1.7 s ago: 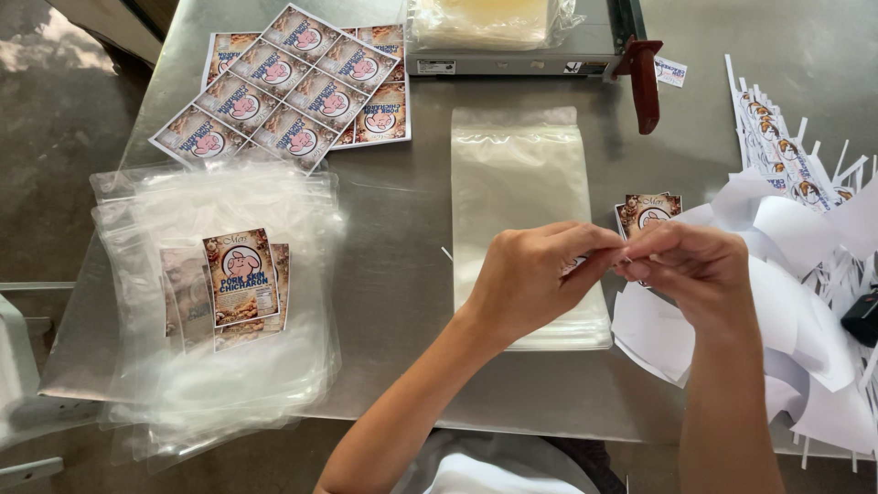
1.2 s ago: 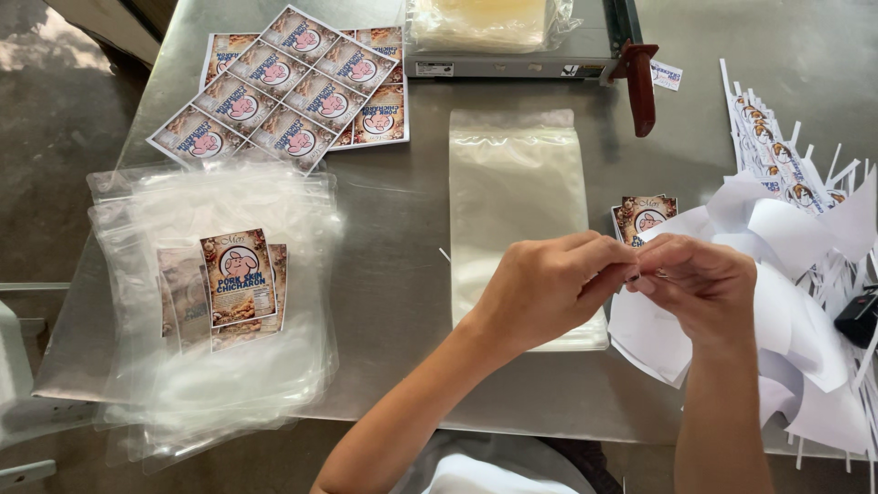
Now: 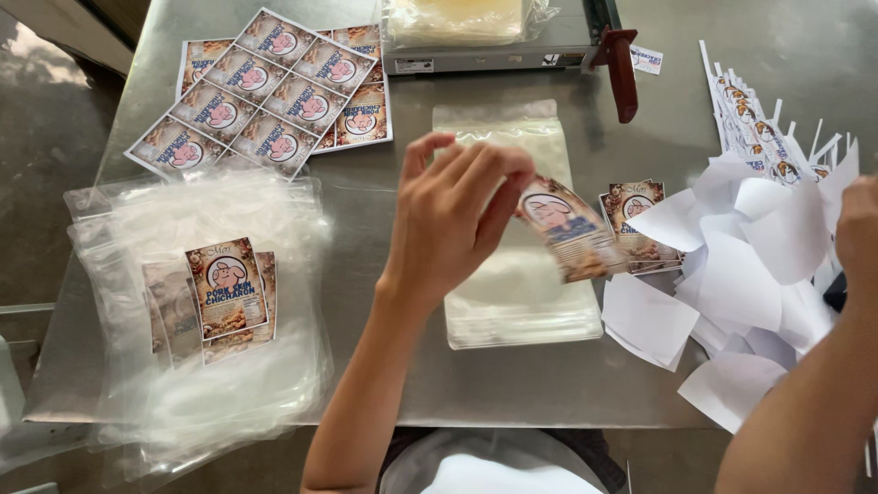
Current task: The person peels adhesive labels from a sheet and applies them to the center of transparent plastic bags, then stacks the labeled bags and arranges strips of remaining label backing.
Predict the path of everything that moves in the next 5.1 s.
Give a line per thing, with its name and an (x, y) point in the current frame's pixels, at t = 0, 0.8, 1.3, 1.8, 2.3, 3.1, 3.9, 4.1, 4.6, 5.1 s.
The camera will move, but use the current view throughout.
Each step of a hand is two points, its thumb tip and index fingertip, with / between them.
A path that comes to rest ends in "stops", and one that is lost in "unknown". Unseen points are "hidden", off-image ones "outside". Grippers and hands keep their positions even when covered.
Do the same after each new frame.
pork chicharon label: (569, 228) (510, 198) (503, 208) (499, 205) (297, 216) (240, 267) stops
pork chicharon label: (638, 214) (638, 214) (638, 214) (638, 214) (654, 225) (602, 260) (561, 242) (580, 230) (591, 286) (477, 258)
clear plastic zip bag: (519, 240) (519, 240) (519, 240) (519, 240) (294, 224) (215, 307) stops
white label backing paper: (793, 233) (771, 220) (771, 220) (771, 220) (771, 220) (771, 220) (771, 220) (771, 220) (771, 220) hidden
left hand: (538, 178)/(534, 169) (487, 211)/(475, 216) (482, 224)/(478, 182) (549, 291)/(522, 227) (262, 332)/(257, 258) (628, 252)/(621, 172) (595, 248)/(596, 233) (596, 244)/(598, 229) (630, 279)/(637, 275) (460, 198)/(459, 190)
right hand: (832, 199)/(838, 187) (532, 181)/(540, 183) (507, 216)/(524, 175) (617, 214)/(653, 175) (665, 197)/(665, 175) (661, 234)/(665, 220) (609, 241)/(615, 233) (613, 231)/(616, 229) (669, 263)/(651, 239) (591, 253)/(596, 194)

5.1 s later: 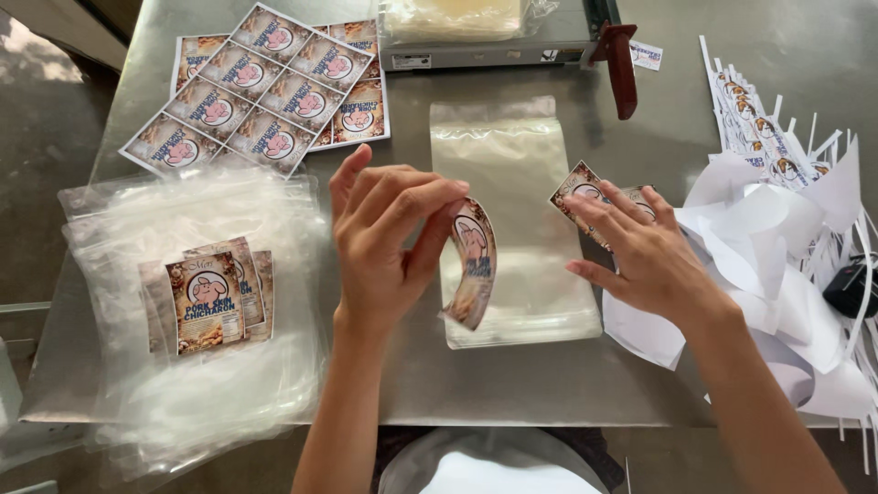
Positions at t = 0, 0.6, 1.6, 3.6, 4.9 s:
pork chicharon label: (471, 263) (507, 253) (499, 202) (233, 303) (233, 303)
left hand: (454, 197)/(453, 190) (525, 199)/(521, 191) (473, 210)/(463, 215) (533, 319)/(515, 249) (572, 297)/(572, 286)
right hand: (589, 250)/(594, 190) (600, 240)/(614, 187) (518, 181)/(529, 179) unknown

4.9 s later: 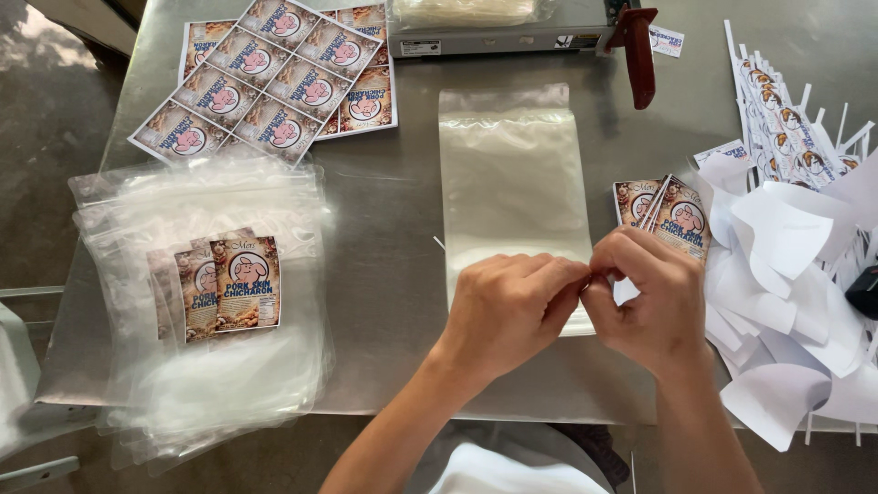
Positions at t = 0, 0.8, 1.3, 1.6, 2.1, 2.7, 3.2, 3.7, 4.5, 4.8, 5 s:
pork chicharon label: hidden (581, 287) (585, 309) (602, 162) (578, 149) (514, 173) (502, 184) (503, 186) (496, 185) (193, 199) (217, 245)
clear plastic zip bag: (513, 209) (513, 209) (513, 209) (513, 209) (513, 209) (513, 209) (513, 209) (513, 209) (496, 209) (185, 214) (223, 276)
white label backing paper: hidden hidden hidden (832, 173) (845, 207) hidden hidden hidden hidden hidden hidden
left hand: (585, 280)/(586, 269) (606, 294)/(616, 280) (607, 291)/(622, 285) (545, 174)/(547, 170) (550, 134)/(533, 73) (495, 184)/(485, 190) (486, 191)/(475, 198) (491, 191)/(486, 158) (502, 232)/(486, 193) (270, 292)/(215, 234) (305, 294)/(260, 249)
right hand: (604, 283)/(607, 277) (623, 289)/(616, 277) (637, 286)/(628, 274) (824, 211)/(805, 195) (592, 131)/(606, 127) (545, 144)/(541, 160) (522, 160)/(535, 163) (511, 207)/(515, 147) (598, 170)/(626, 129) (611, 171)/(630, 136) (608, 186)/(629, 130)

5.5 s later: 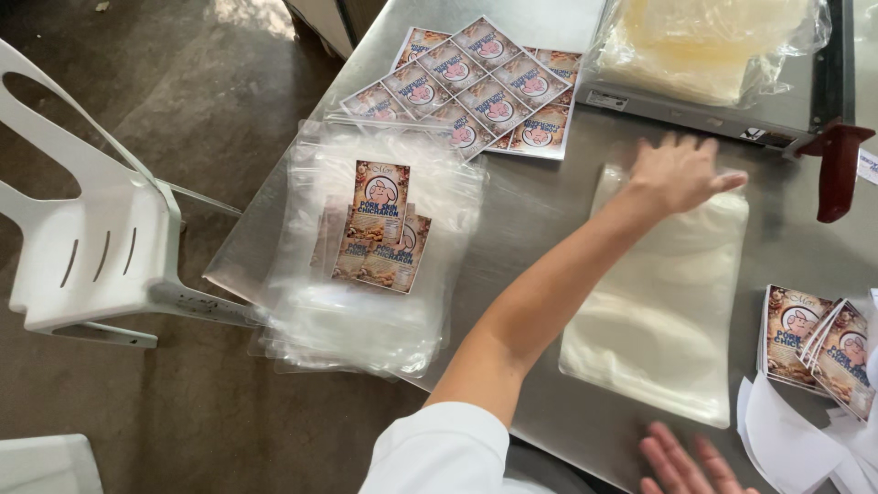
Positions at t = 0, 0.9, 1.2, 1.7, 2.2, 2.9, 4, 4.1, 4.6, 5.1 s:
pork chicharon label: hidden (812, 343) (812, 343) (812, 343) (812, 343) (812, 343) (812, 343) (812, 343) (796, 347) (620, 378)
stack of clear plastic bags: (661, 295) (649, 336) (685, 376) (695, 369) (689, 305) (622, 305) stops
left hand: (749, 185)/(711, 147) (612, 235)/(565, 209) (586, 327)/(569, 220) (574, 335)/(566, 257) (614, 247)/(578, 194) (605, 308)/(603, 239) (520, 264)/(522, 235) (519, 263)/(524, 237) (592, 305)/(608, 283) (650, 361)/(670, 344)
right hand: (749, 461)/(691, 419) (721, 457)/(737, 430) (764, 452)/(801, 405) (733, 445)/(768, 409) (719, 424)/(721, 405) (755, 408)/(744, 398) (734, 335)/(751, 315) (779, 356)/(798, 342) (818, 377)/(824, 379) (686, 376)/(702, 359)

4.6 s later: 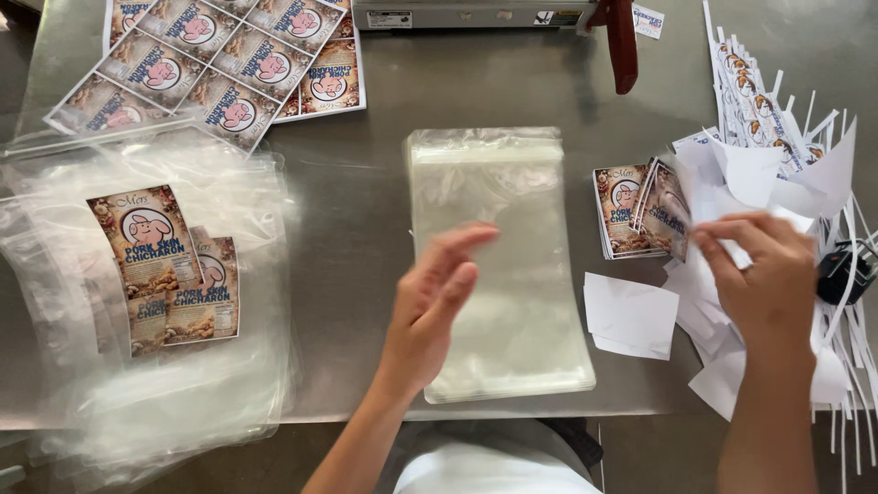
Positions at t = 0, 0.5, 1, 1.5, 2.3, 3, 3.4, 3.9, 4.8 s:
pork chicharon label: (668, 210) (531, 318) (513, 324) (532, 320) (571, 311) (510, 255) (501, 264) (499, 263) (345, 263)
clear plastic zip bag: (497, 263) (497, 263) (497, 263) (497, 263) (497, 263) (497, 263) (497, 263) (497, 263) (343, 270)
left hand: (474, 272)/(487, 230) (547, 304)/(560, 277) (563, 324)/(558, 310) (562, 319)/(562, 311) (544, 276)/(541, 271) (486, 265)/(474, 268) (477, 275)/(467, 276) (509, 313)/(481, 242) (316, 389)/(308, 292)
right hand: (691, 238)/(696, 238) (584, 302)/(593, 280) (576, 330)/(577, 320) (579, 314)/(580, 307) (809, 298)/(823, 292) (537, 229)/(540, 234) (521, 242)/(531, 237) (552, 266)/(572, 206) (682, 234)/(689, 229)

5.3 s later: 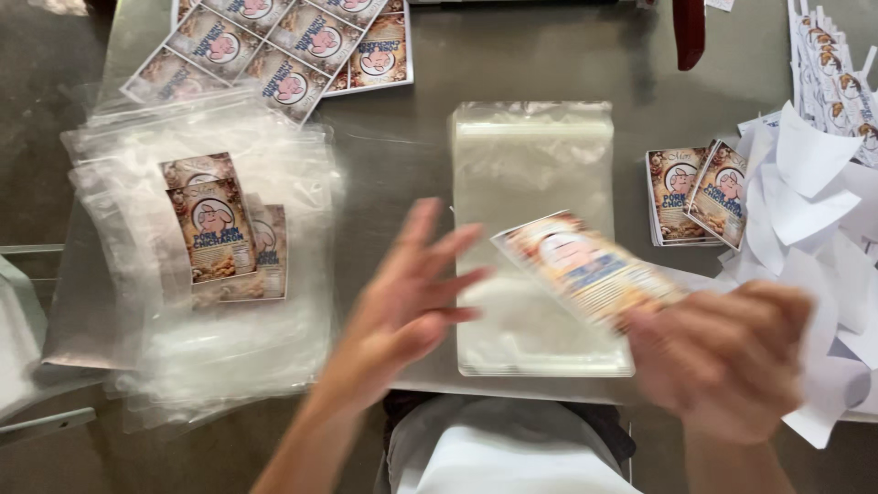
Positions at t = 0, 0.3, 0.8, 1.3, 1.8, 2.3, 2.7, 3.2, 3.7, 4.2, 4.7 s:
pork chicharon label: (583, 272) (551, 288) (557, 316) (554, 328) (616, 357) (669, 382) (564, 331) (596, 307) (579, 199) (533, 249) (532, 250)
white label backing paper: hidden hidden hidden hidden hidden (709, 301) (858, 273) (800, 192) stops
left hand: (429, 315)/(422, 213) (531, 269)/(543, 231) (592, 306)/(589, 282) (604, 328)/(604, 313) (603, 307)/(609, 291) (626, 354)/(630, 365) (604, 304)/(604, 314) (588, 265)/(584, 262) (542, 207)/(528, 203) (507, 258)/(493, 264) (525, 276)/(506, 216)
right hand: (633, 316)/(647, 332) (601, 313)/(619, 296) (618, 314)/(613, 303) (623, 339)/(622, 327) (631, 314)/(624, 303) (739, 304)/(716, 287) (785, 279)/(769, 267) (865, 237)/outside (635, 181)/(634, 189) (554, 229)/(565, 225) (593, 246)/(631, 182)

